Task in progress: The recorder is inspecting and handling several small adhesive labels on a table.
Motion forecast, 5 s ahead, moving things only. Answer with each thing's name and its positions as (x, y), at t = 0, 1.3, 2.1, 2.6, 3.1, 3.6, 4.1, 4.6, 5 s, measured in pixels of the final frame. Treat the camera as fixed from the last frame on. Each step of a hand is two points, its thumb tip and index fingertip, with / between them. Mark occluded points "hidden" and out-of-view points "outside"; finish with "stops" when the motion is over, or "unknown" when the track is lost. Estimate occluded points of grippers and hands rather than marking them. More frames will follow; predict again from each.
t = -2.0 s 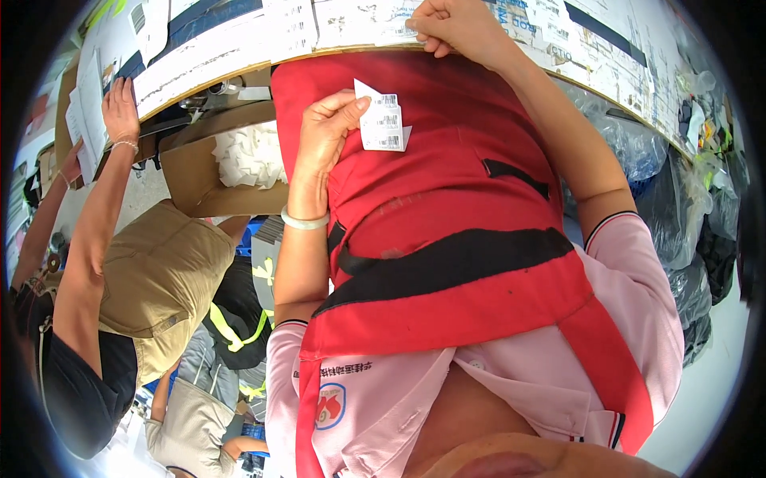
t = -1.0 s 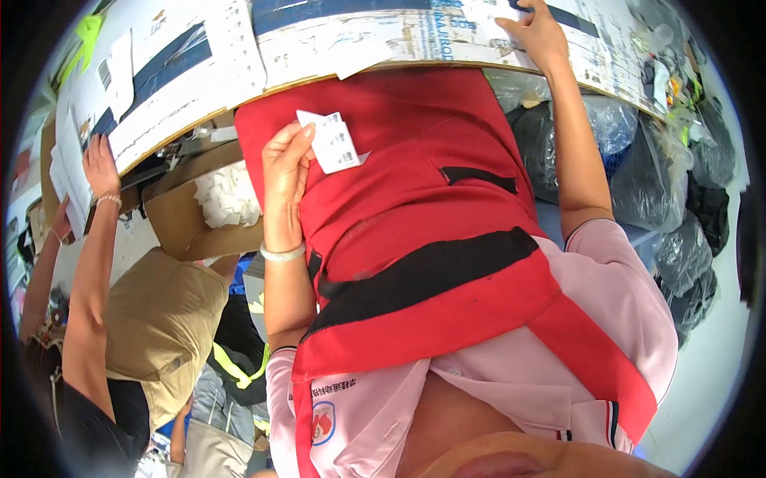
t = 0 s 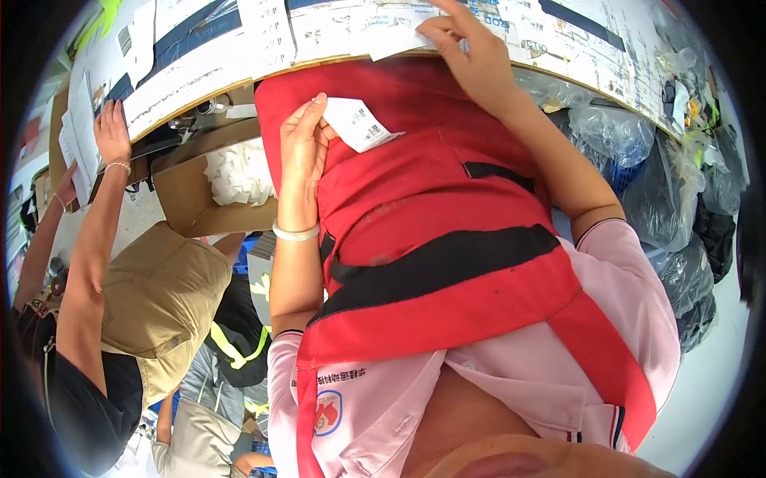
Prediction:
flat white packet in clear plastic: (402, 36) (434, 28) (428, 32) (437, 22) (433, 12) (450, 24) (437, 16) (445, 13) (437, 20)
right hand: (428, 41)/(427, 9) (467, 40)/(464, 10) (429, 30)/(416, 1) (457, 20)/outside (451, 35)/outside (465, 31)/outside (446, 34)/(439, 4) (456, 32)/(449, 1) (449, 37)/(437, 9)

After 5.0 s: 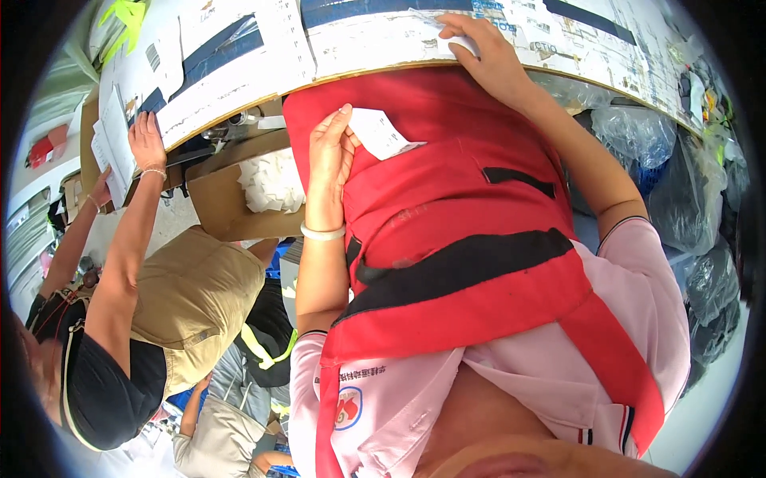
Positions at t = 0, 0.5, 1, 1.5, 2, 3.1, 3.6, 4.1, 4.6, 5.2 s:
flat white packet in clear plastic: (445, 30) (446, 31) (482, 33) (469, 38) (459, 35) (455, 35) (528, 19) (534, 27) hidden hidden
right hand: (457, 46)/(442, 19) (458, 42)/(446, 19) (485, 26)/(478, 11) (473, 38)/(469, 43) (464, 39)/(467, 46) (463, 37)/(468, 47) (541, 17)/(545, 25) (545, 18)/(559, 30) (390, 134)/(392, 136) (390, 114)/(385, 104)

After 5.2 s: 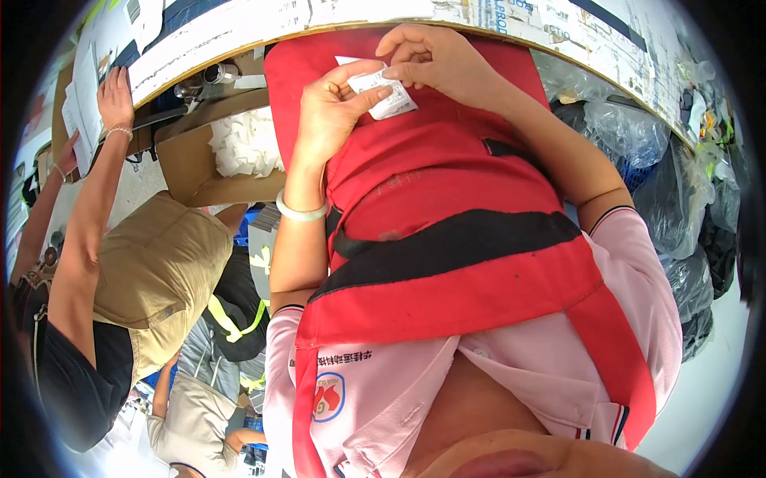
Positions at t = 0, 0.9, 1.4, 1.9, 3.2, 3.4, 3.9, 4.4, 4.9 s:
left hand: (384, 91)/(382, 74) (359, 67)/(376, 72) (362, 70)/(374, 71) (358, 66)/(375, 65) (372, 84)/(372, 67) (371, 84)/(373, 74) (350, 64)/(376, 77) stops
right hand: (391, 71)/(386, 61) outside/(415, 6) outside/(413, 7) outside/(422, 4) (387, 67)/(384, 72) (386, 64)/(384, 65) outside/(416, 4) outside/(414, 4) outside/(412, 6)

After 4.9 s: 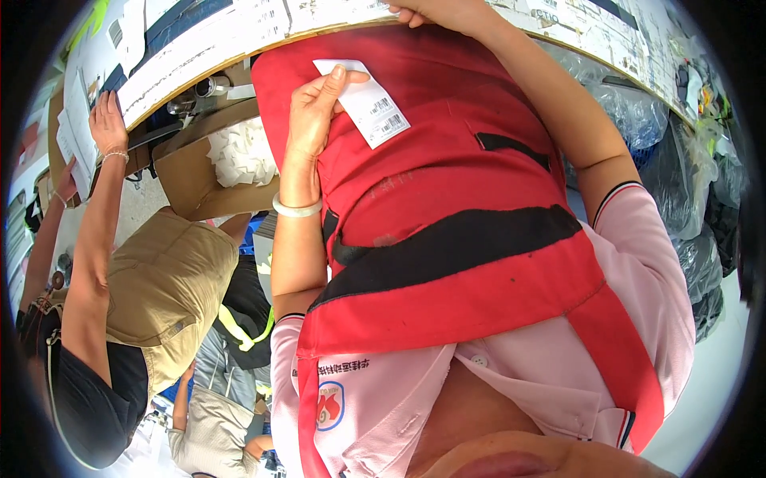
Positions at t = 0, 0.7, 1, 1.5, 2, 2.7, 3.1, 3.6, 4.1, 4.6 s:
white barcode label strip: (370, 106) (363, 105) (366, 102) (357, 88) (356, 77) (357, 97) stops
left hand: (338, 70)/(364, 79) (328, 71)/(355, 78) (356, 88)/(359, 72) (350, 76)/(356, 65) (341, 79)/(357, 81) (336, 70)/(360, 79) (337, 71)/(360, 79) (340, 71)/(360, 79) (338, 76)/(356, 80) (351, 90)/(355, 79)
right hand: outside/(392, 4) outside (553, 4)/(569, 5) (380, 94)/(388, 98) (378, 55)/(374, 56) outside/(394, 1) outside/(394, 1) outside/(392, 4) outside (540, 1)/(558, 4)

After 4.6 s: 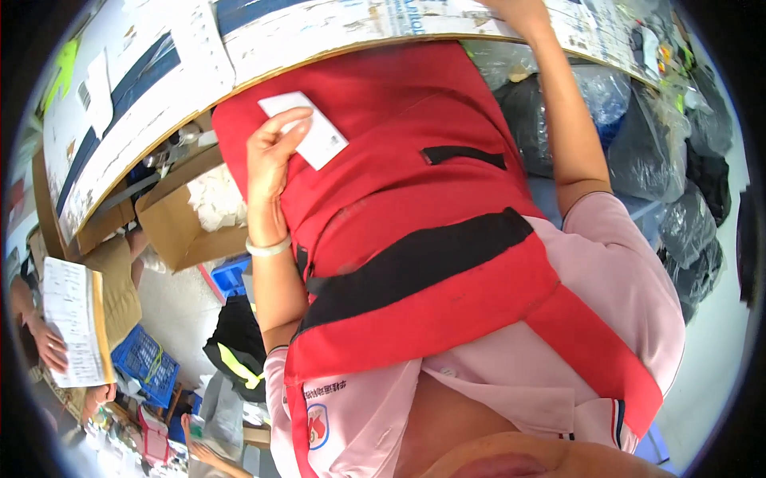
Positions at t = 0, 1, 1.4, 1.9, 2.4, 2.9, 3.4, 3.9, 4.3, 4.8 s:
white barcode label strip: (309, 130) (292, 108) (304, 119) (303, 120) (303, 119) (303, 120) (296, 121) (298, 120) (277, 140) (248, 151)
left hand: (304, 125)/(306, 113) (309, 118)/(313, 117) (274, 105)/(306, 108) (283, 107)/(307, 109) (286, 107)/(308, 110) (286, 107)/(305, 107) (282, 111)/(300, 110) (286, 112)/(298, 108) (259, 136)/(269, 125) (238, 154)/(245, 142)
right hand: outside (326, 98)/(324, 99) (336, 25)/(338, 31) (325, 24)/(331, 32) (323, 25)/(331, 33) (320, 26)/(328, 37) (387, 6)/(387, 16) outside/(492, 6) (497, 10)/(498, 0) outside

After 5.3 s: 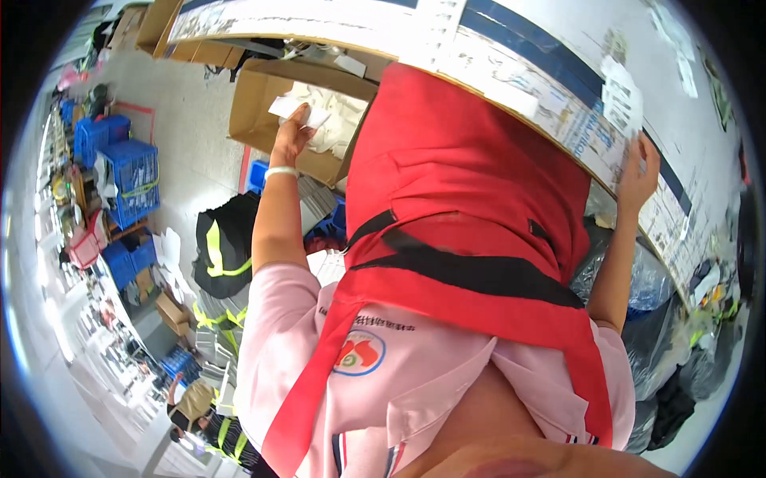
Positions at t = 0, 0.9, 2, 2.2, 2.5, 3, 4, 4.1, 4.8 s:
white barcode label strip: (436, 29) (437, 22) (468, 145) (465, 154) (462, 161) (461, 158) (476, 166) (462, 162) (452, 156)
small barcode sticker: hidden hidden hidden hidden hidden hidden (506, 116) (533, 106) (541, 117)
left hand: (303, 109)/(307, 105) (437, 24)/(418, 7) (479, 118)/(484, 114) (480, 129)/(485, 126) (480, 141)/(483, 139) (480, 141)/(488, 131) (472, 144)/(476, 140) (459, 139)/(463, 136) (450, 130)/(455, 130)
right hand: (634, 144)/(640, 135) (642, 148)/(644, 139) (505, 121)/(500, 121) (502, 128)/(494, 128) (501, 136)/(492, 138) (501, 146)/(490, 150) (525, 123)/(521, 120) (544, 116)/(559, 91) (529, 123)/(545, 82)

